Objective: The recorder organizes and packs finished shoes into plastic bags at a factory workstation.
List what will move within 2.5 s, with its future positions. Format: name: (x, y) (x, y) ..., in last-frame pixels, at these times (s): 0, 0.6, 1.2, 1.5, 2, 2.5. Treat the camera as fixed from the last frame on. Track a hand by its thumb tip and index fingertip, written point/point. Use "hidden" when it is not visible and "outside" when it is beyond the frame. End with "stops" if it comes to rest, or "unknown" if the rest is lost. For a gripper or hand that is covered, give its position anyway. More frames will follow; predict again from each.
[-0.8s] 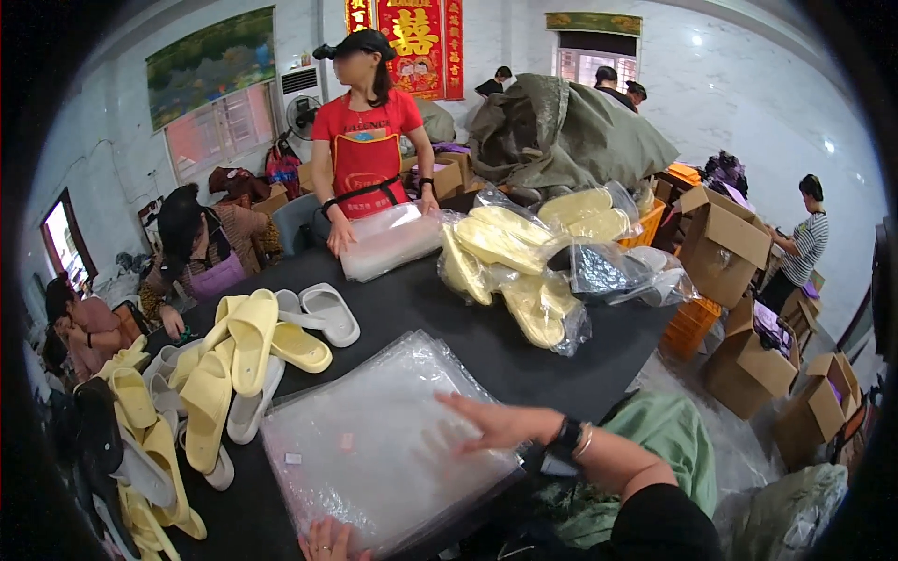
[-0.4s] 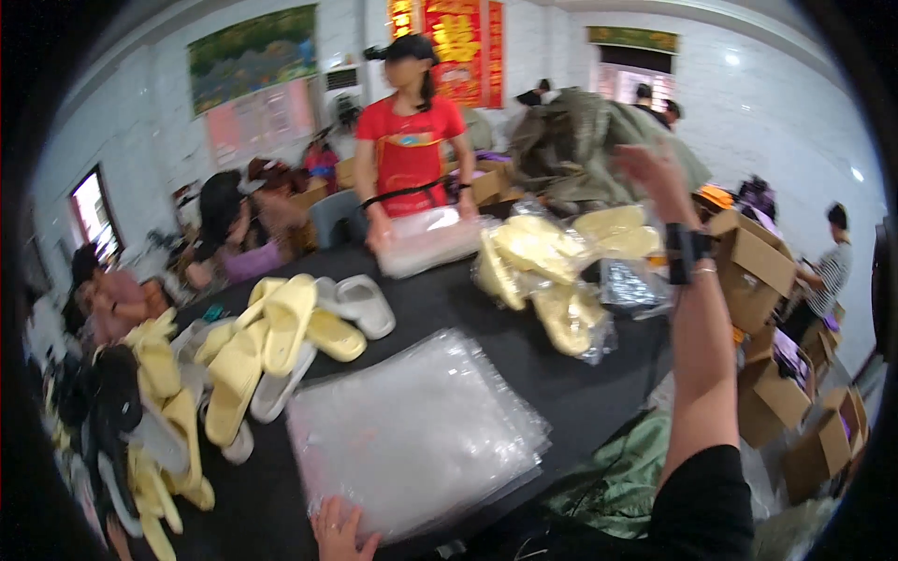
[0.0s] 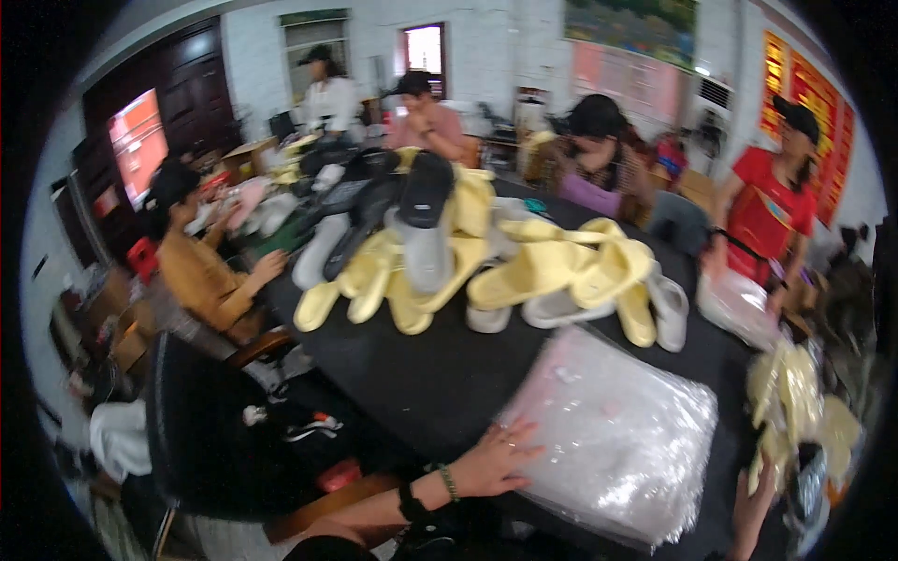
left hand: (527, 479)/(541, 446) (537, 480)/(555, 445) (519, 448)/(525, 412) (523, 456)/(532, 423) (520, 451)/(525, 420) (516, 448)/(521, 419)
right hand: (751, 478)/(771, 448) (705, 482)/(720, 471) (707, 468)/(727, 441) (657, 481)/(679, 453) (631, 491)/(651, 466) (629, 488)/(651, 463)

